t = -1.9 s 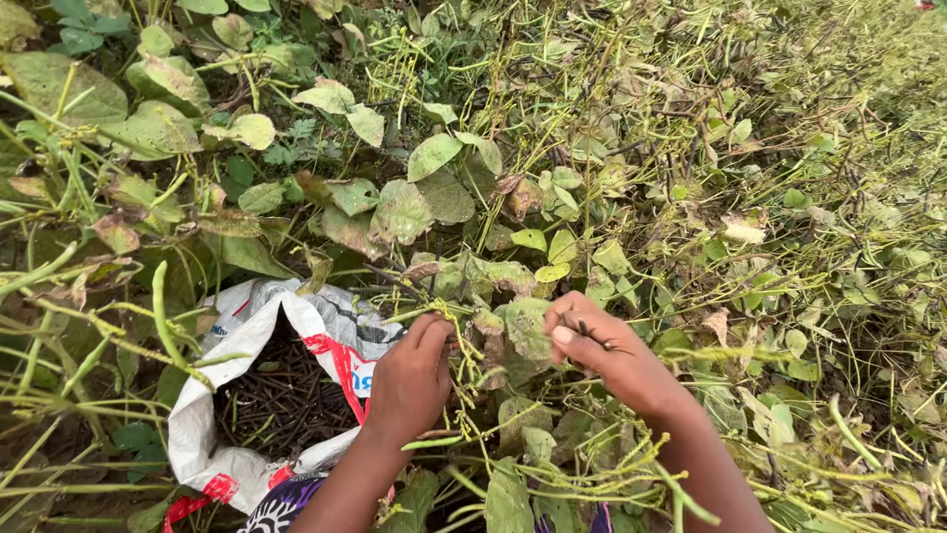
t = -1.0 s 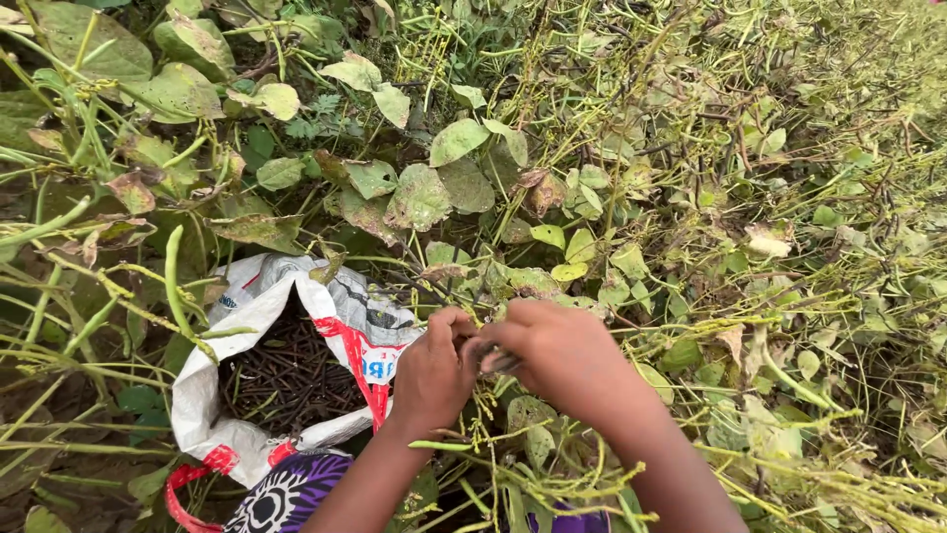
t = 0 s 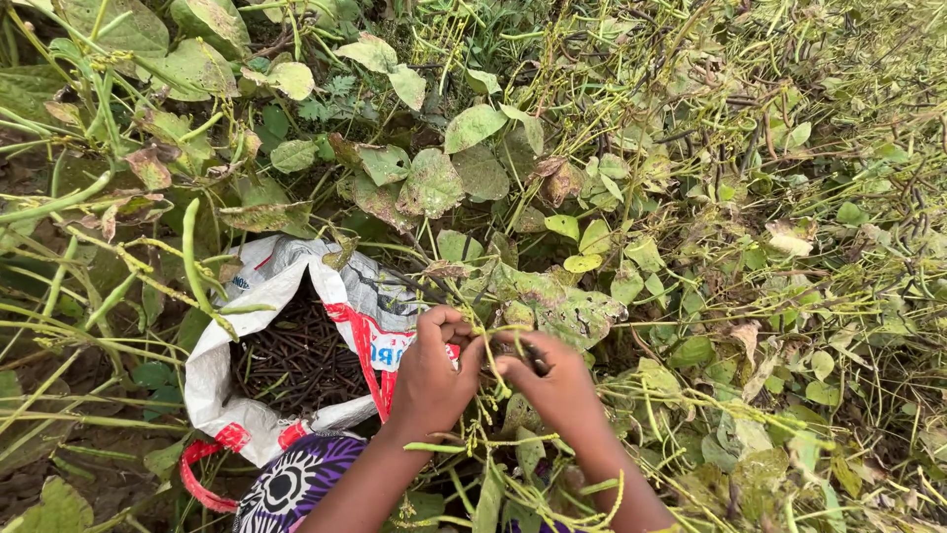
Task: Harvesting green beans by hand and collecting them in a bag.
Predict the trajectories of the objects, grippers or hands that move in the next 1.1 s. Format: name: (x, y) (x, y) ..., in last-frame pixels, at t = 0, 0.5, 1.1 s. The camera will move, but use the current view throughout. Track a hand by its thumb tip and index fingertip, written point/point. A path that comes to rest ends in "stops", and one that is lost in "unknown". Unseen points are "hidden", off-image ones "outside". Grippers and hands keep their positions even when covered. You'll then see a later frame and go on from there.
handful of dark bean pods: (530, 358) (565, 359) (588, 310)
leafy bean plant stem: (482, 352) (455, 382) (438, 420)
left hand: (479, 344)/(452, 314) (447, 382)/(442, 353) (411, 427)/(413, 426)
right hand: (500, 357)/(499, 343) (538, 354)/(527, 363) (560, 282)/(546, 287)

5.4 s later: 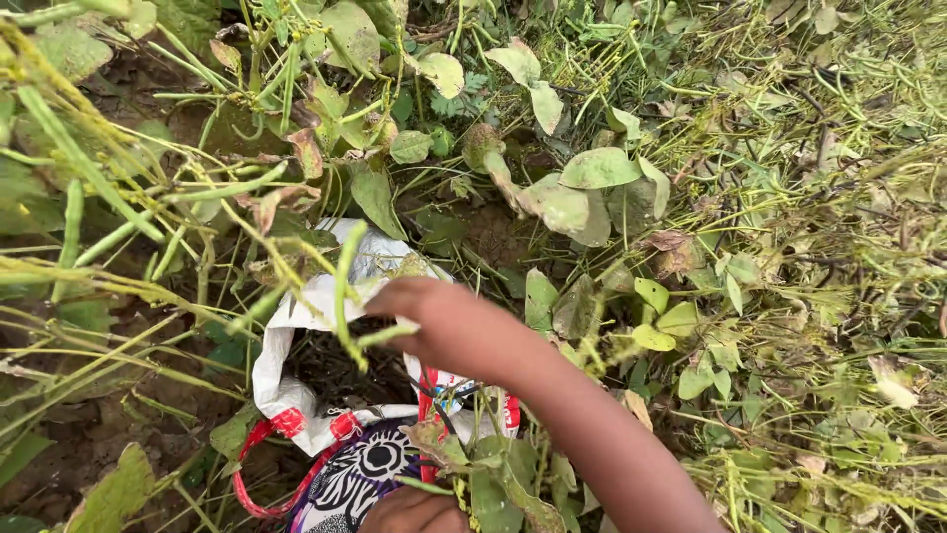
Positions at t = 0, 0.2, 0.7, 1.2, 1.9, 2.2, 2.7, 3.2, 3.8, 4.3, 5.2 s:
white bag with red handles: (367, 348) (367, 348) (367, 348) (367, 348) (367, 348) (367, 348) (367, 348) (367, 348) (367, 348) (367, 348) (399, 332)
handful of dark bean pods: hidden hidden hidden (504, 330) (491, 403) (641, 403) (457, 424) (695, 373) (452, 427) (478, 429) hidden
leafy bean plant stem: hidden (463, 491) (460, 501) (457, 505) (456, 494) (460, 489) (462, 490) (470, 461) (500, 502) (488, 491) hidden
right hand: (396, 366)/(367, 326) (462, 370)/(452, 349) (397, 381)/(425, 364) (503, 329)/(488, 318) (475, 420)/(484, 398) (651, 386)/(632, 394) (438, 444)/(451, 426) (750, 357)/(704, 355) (431, 450)/(463, 426) (461, 450)/(455, 429) (487, 447)/(488, 396)

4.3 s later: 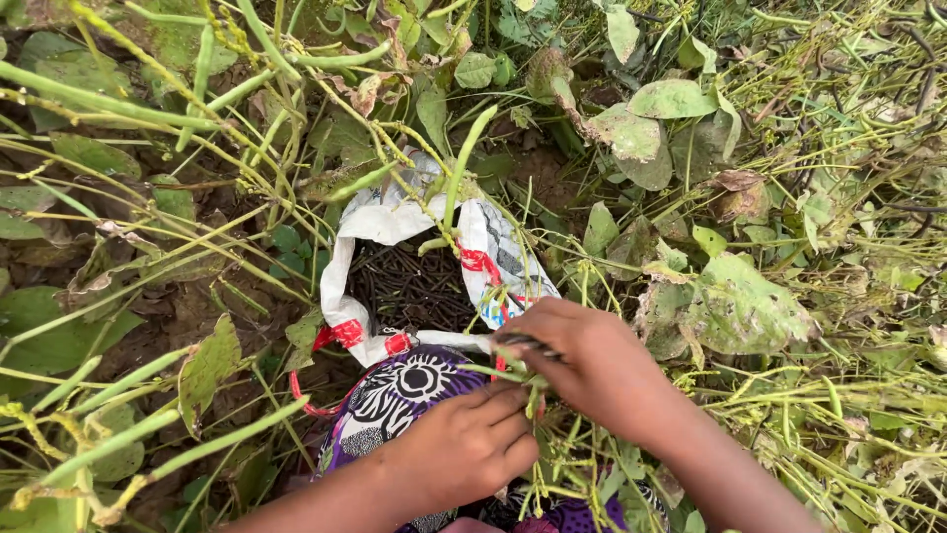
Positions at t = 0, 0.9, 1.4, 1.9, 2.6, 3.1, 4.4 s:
white bag with red handles: (429, 269) (435, 270) (426, 266) (437, 251) outside outside outside
left hand: (511, 466)/(513, 445) (403, 354)/(401, 330) (341, 263)/(305, 256) (338, 155)/(317, 186) outside outside (801, 410)/(722, 405)
right hand: (514, 364)/(506, 348) (523, 379)/(521, 333) (443, 330)/(427, 309) (548, 289)/(545, 282) outside unknown

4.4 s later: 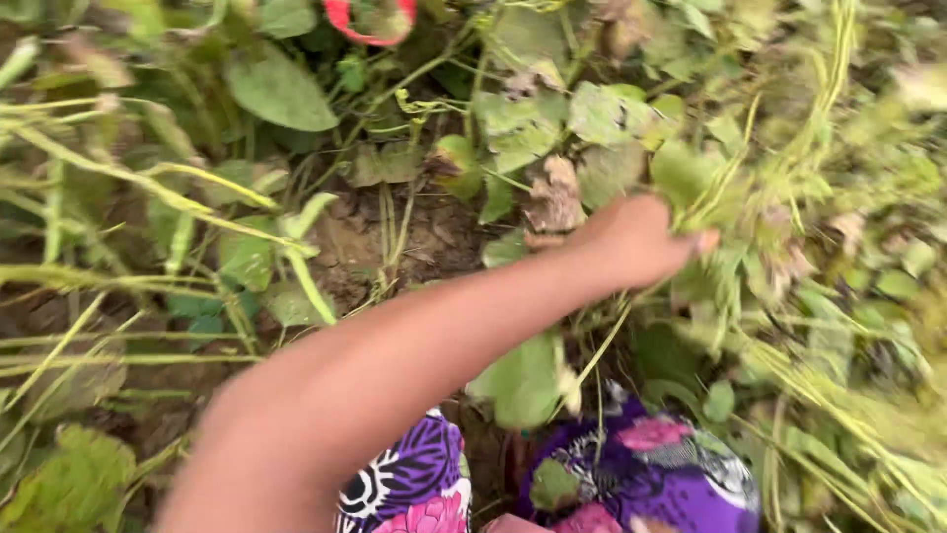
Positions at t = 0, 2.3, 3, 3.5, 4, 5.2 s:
right hand: outside/(595, 503) (543, 241)/(539, 224) (692, 85)/(687, 88) (529, 360)/(522, 347) (547, 385)/(529, 387) (505, 340)/(490, 339)

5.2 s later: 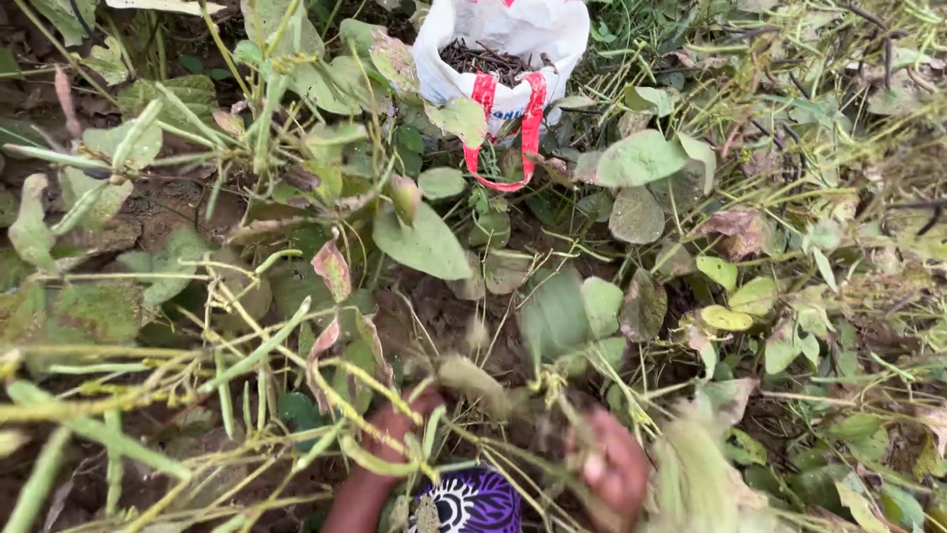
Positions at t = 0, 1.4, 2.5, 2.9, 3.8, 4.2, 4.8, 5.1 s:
handful of dark bean pods: hidden hidden hidden hidden (440, 395) (591, 457) outside outside
thin bean vine with leaves: hidden hidden (318, 267) (315, 250) (418, 379) (480, 394) (520, 408) (380, 232)
left hand: (416, 416)/(436, 406) (567, 383)/(582, 347) (344, 275)/(335, 270) (335, 285)/(326, 279) (422, 387)/(418, 389) (476, 405)/(478, 402) (485, 439)/(504, 424) (331, 262)/(356, 228)
right hand: (596, 465)/(577, 460) (694, 490)/(670, 478) (825, 478)/(813, 464) (802, 499)/(805, 478) (426, 401)/(419, 402) (580, 449)/(569, 469) (806, 506)/(782, 524) outside

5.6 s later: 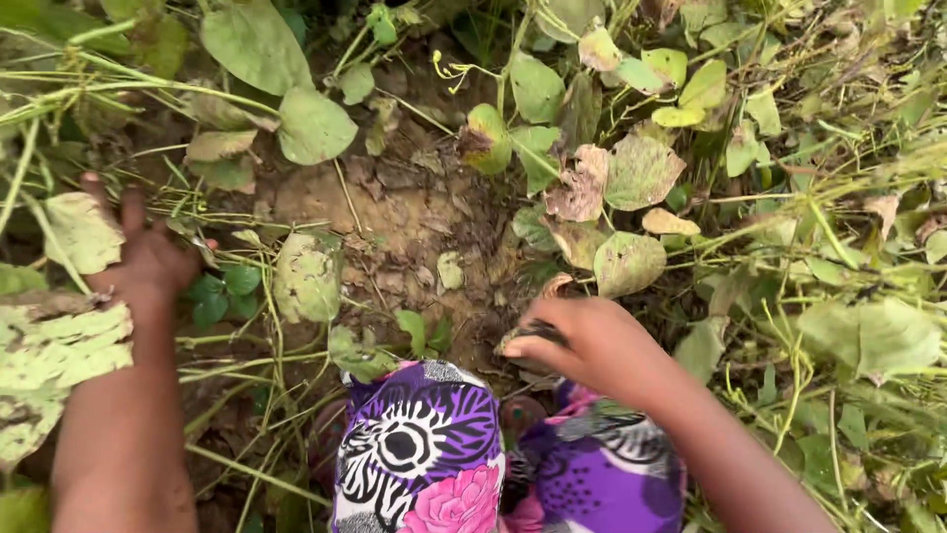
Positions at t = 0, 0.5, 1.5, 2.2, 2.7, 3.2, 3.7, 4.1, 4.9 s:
handful of dark bean pods: (539, 333) (710, 270) outside (672, 3) outside (787, 39) outside (870, 34) hidden
leafy bean plant stem: hidden hidden hidden outside (564, 16) (574, 14) (586, 37) (558, 16) outside
right hand: (510, 355)/(537, 337) (683, 268)/(683, 269) outside outside/(634, 0) outside (741, 2)/(727, 27) outside outside (605, 125)/(593, 126)

